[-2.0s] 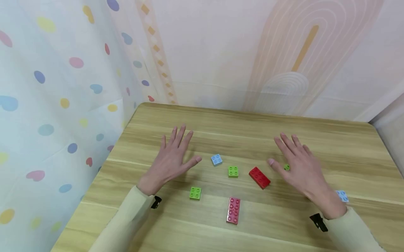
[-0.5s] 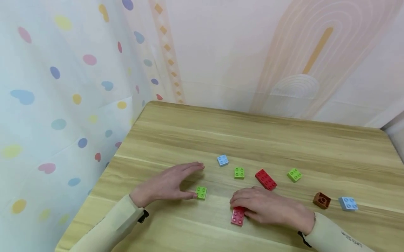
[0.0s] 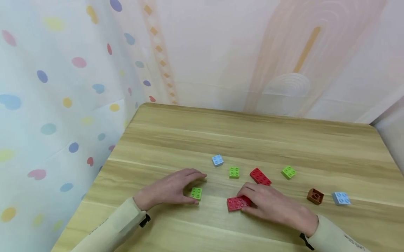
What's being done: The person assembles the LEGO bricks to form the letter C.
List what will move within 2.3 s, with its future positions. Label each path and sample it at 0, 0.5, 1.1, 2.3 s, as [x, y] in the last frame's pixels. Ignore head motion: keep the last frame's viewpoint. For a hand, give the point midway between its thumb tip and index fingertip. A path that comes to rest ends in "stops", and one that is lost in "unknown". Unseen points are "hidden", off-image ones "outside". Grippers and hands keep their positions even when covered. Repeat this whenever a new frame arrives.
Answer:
red 2x4 brick: [237, 204] [243, 198] stops
left hand: [194, 188] [194, 191] [189, 195] [230, 196]
right hand: [229, 203] [235, 197] [238, 197] [274, 168]

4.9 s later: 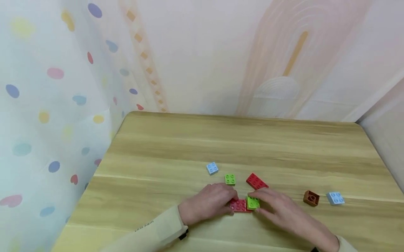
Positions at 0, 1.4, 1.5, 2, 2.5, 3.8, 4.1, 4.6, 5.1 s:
lime green 2x2 brick: hidden hidden hidden [192, 205] [193, 202] [226, 201] [229, 201] [230, 203] [229, 205]
left hand: [225, 207] [215, 203] [208, 202] [188, 204] [184, 202] [217, 201] [220, 201] [223, 204] [222, 205]

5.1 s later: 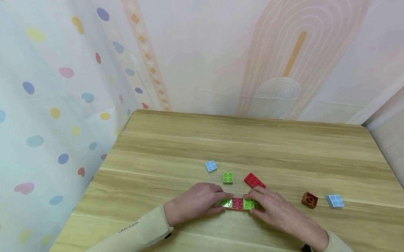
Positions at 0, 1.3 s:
right hand: [236, 204] [269, 188]

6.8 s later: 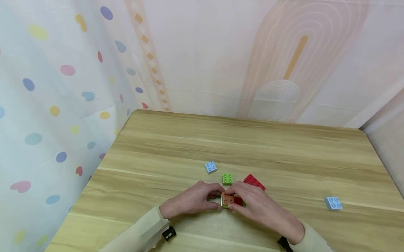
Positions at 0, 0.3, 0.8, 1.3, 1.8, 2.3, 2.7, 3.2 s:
right hand: [218, 199] [216, 201] [217, 203] [218, 196] [240, 183] [243, 178] [229, 174] [217, 177]

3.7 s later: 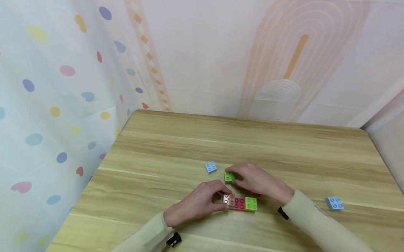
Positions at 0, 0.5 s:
lime green 2x2 brick: [229, 177] [237, 174]

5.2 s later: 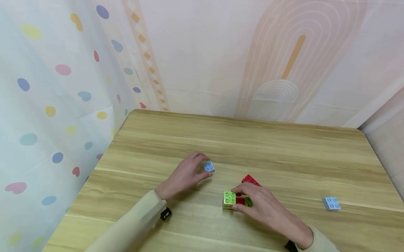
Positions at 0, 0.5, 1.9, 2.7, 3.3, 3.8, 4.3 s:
light blue 2x2 brick: [209, 167] [209, 167] [220, 182] [229, 193] [230, 196] stops
left hand: [202, 166] [200, 168] [211, 181] [218, 193] [220, 197] stops
right hand: [222, 199] [222, 199] [223, 198] [231, 195] [226, 198] stops

